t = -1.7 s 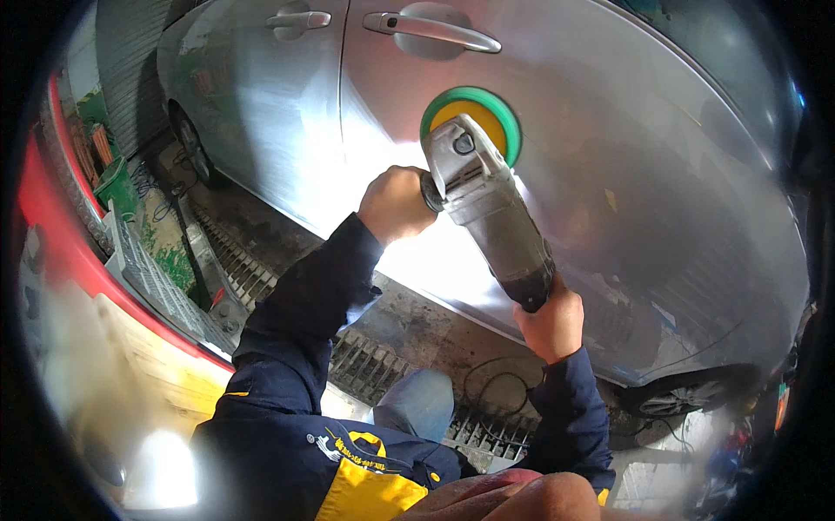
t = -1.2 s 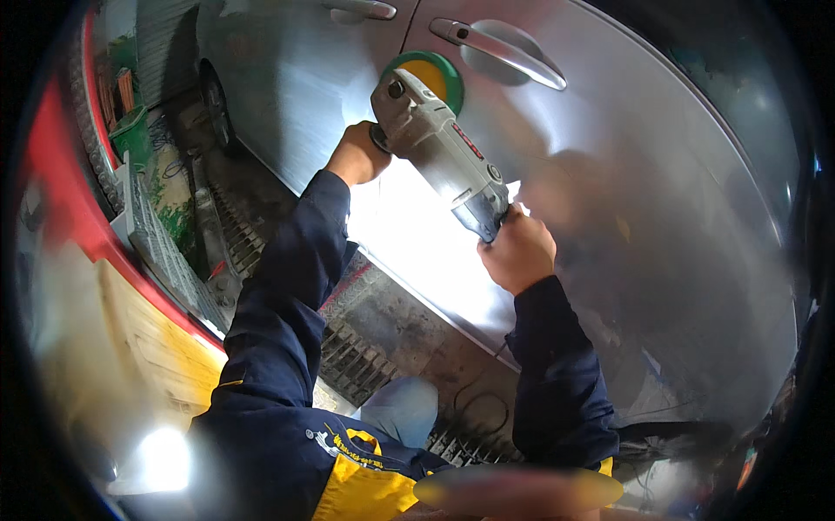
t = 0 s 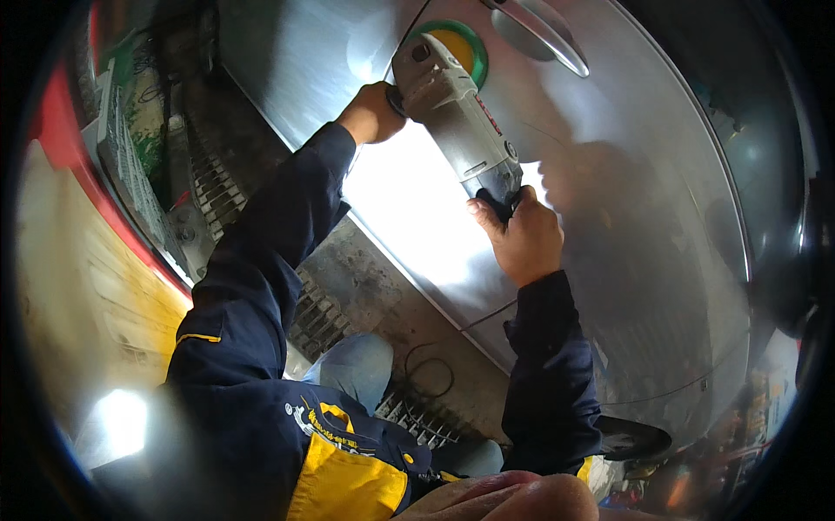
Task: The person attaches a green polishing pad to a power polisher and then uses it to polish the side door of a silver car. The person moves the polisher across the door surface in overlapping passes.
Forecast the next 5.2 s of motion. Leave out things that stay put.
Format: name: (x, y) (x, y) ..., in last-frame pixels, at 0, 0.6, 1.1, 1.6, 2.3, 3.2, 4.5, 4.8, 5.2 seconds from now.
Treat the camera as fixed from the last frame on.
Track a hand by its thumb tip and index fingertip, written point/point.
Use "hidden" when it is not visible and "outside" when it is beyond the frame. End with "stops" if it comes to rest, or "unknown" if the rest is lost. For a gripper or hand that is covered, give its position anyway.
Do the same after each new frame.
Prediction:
grey power polisher with green pad: (455, 115) (436, 76) (457, 79) (452, 82) (467, 99) (518, 159) (523, 223) (533, 237) (498, 208)
left hand: (407, 111)/(393, 110) (392, 84)/(378, 83) (408, 83)/(396, 82) (402, 89)/(393, 87) (416, 102)/(407, 102) (460, 147)/(453, 149) (486, 212)/(481, 204) (498, 228)/(494, 216) (459, 204)/(459, 186)
right hand: (469, 208)/(519, 203) (483, 167)/(504, 156) (509, 179)/(521, 170) (505, 177)/(521, 167) (521, 196)/(533, 185) (545, 264)/(560, 251) (528, 327)/(546, 313) (533, 340)/(552, 324) (513, 314)/(534, 301)

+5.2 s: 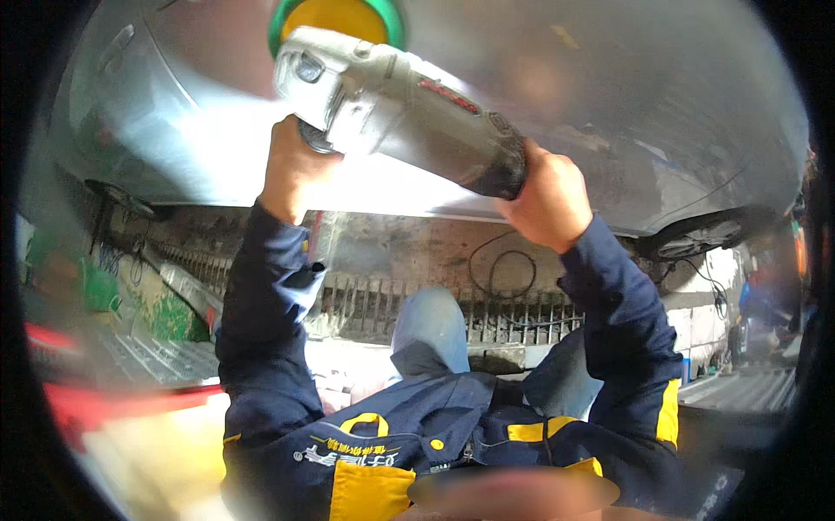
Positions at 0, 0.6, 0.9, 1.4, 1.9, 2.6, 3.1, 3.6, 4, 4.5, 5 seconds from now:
grey power polisher with green pad: (391, 107) (329, 81) (284, 82) (267, 95) (235, 111) (250, 140) (272, 62) (289, 115) (312, 151) (337, 190) (341, 216)
left hand: (352, 139)/(340, 123) (279, 129)/(277, 129) (245, 124)/(246, 125) (235, 128)/(235, 126) (227, 145)/(224, 149) (251, 172)/(253, 169) (235, 100)/(229, 104) (278, 150)/(274, 153) (302, 180)/(300, 181) (340, 211)/(324, 200) (343, 240)/(340, 237)
right hand: (504, 190)/(516, 161) (437, 154)/(443, 123) (394, 139)/(396, 102) (361, 134)/(371, 105) (319, 128)/(324, 103) (332, 143)/(337, 120) (364, 106)/(370, 77) (395, 148)/(399, 124) (394, 176)/(401, 156) (408, 201)/(411, 186) (402, 228)/(410, 224)

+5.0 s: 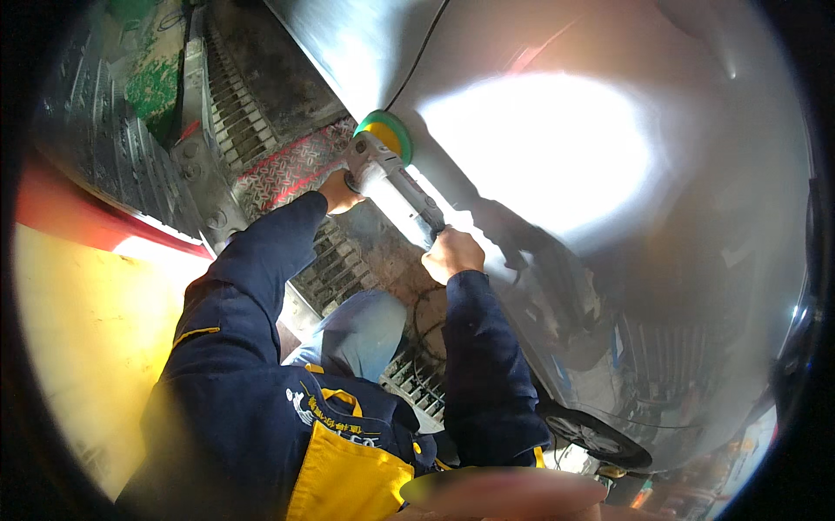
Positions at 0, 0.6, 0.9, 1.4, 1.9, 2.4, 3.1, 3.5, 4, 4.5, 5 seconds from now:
grey power polisher with green pad: (393, 181) (426, 152) (459, 111) (548, 59) (455, 149) (430, 199) (551, 139) (545, 149) (436, 232) (490, 222) (604, 215)
left hand: (367, 195)/(365, 189) (392, 153)/(379, 146) (411, 110)/(399, 107) (466, 30)/(447, 26) (421, 149)/(407, 149) (401, 204)/(390, 205) (485, 121)/(467, 120) (482, 135)/(467, 127) (410, 235)/(404, 229) (443, 221)/(437, 214) (556, 188)/(537, 177)
right hand: (437, 250)/(443, 251) (464, 242)/(484, 233) (500, 224)/(523, 215) (569, 198)/(593, 186) (497, 249)/(516, 233) (467, 282)/(485, 269) (563, 275)/(586, 257) (558, 280)/(578, 260) (465, 311)/(486, 292) (511, 324)/(539, 312) (576, 340)/(607, 315)

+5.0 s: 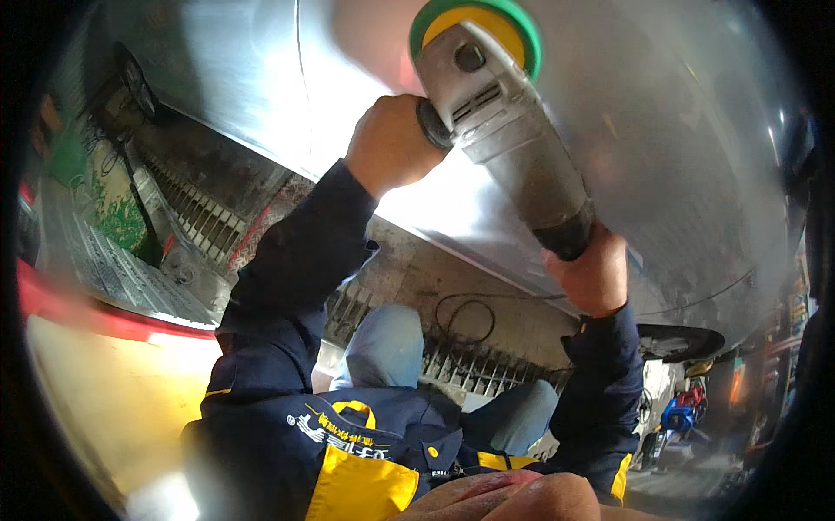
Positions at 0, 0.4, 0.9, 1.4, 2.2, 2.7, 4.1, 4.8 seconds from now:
grey power polisher with green pad: (502, 130) (452, 188) (436, 245) (506, 170) (451, 265) (385, 240) (429, 271) (450, 277)
left hand: (446, 133)/(428, 134) (412, 199)/(405, 197) (408, 255)/(404, 252) (454, 177)/(441, 174) (430, 275)/(425, 266) (364, 246)/(357, 242) (404, 277)/(400, 272) (432, 282)/(423, 270)
right hand: (549, 252)/(567, 215) (514, 273)/(534, 250) (486, 303)/(499, 272) (550, 269)/(566, 241) (494, 315)/(507, 294) (430, 289)/(443, 267) (467, 331)/(482, 312) (490, 326)/(502, 314)

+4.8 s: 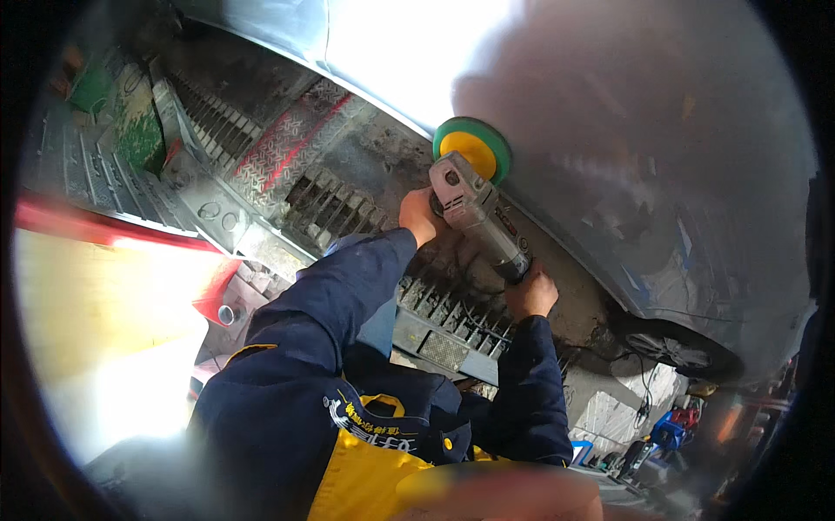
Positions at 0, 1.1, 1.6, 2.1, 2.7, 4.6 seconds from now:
grey power polisher with green pad: (476, 210) (361, 125) (398, 135) (504, 224) (437, 178) (346, 88)
left hand: (454, 212)/(446, 196) (350, 139)/(336, 128) (379, 142)/(367, 135) (486, 227)/(474, 206) (420, 176)/(414, 170) (334, 98)/(322, 92)
right hand: (512, 279)/(530, 268) (412, 165)/(420, 146) (453, 200)/(472, 177) (539, 298)/(556, 288) (489, 242)/(505, 230) (404, 158)/(418, 138)

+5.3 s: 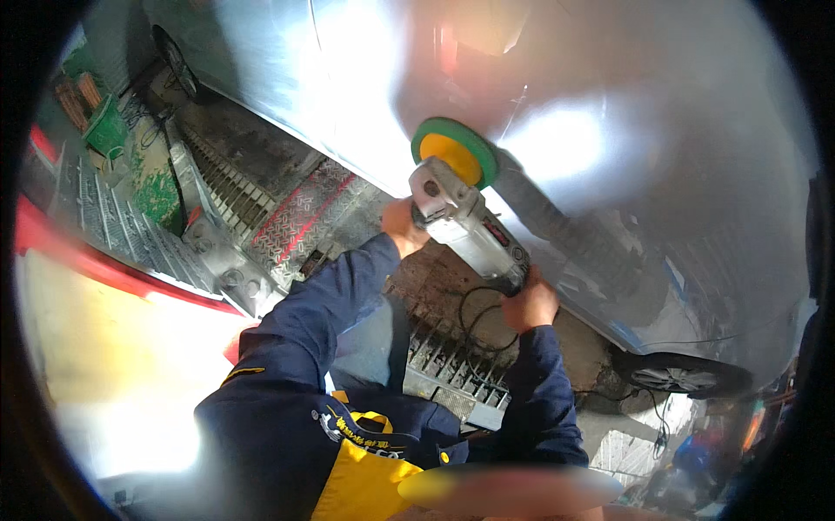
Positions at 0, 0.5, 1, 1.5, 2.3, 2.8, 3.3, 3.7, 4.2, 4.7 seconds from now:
grey power polisher with green pad: (465, 218) (452, 201) (346, 143) (426, 184) (420, 167) (340, 146) (408, 133) (544, 182) (424, 117) (328, 104)
left hand: (440, 217)/(428, 209) (425, 198)/(416, 191) (335, 153)/(326, 147) (401, 186)/(393, 179) (389, 171)/(379, 164) (327, 164)/(318, 158) (381, 143)/(371, 135) (493, 161)/(488, 141) (386, 114)/(374, 106) (315, 121)/(305, 119)
right hand: (504, 293)/(527, 268) (490, 275)/(512, 254) (403, 201)/(414, 185) (478, 263)/(498, 240) (463, 248)/(483, 226) (399, 192)/(407, 181) (465, 223)/(486, 202) (532, 282)/(551, 263) (456, 218)/(476, 189) (394, 165)/(404, 163)

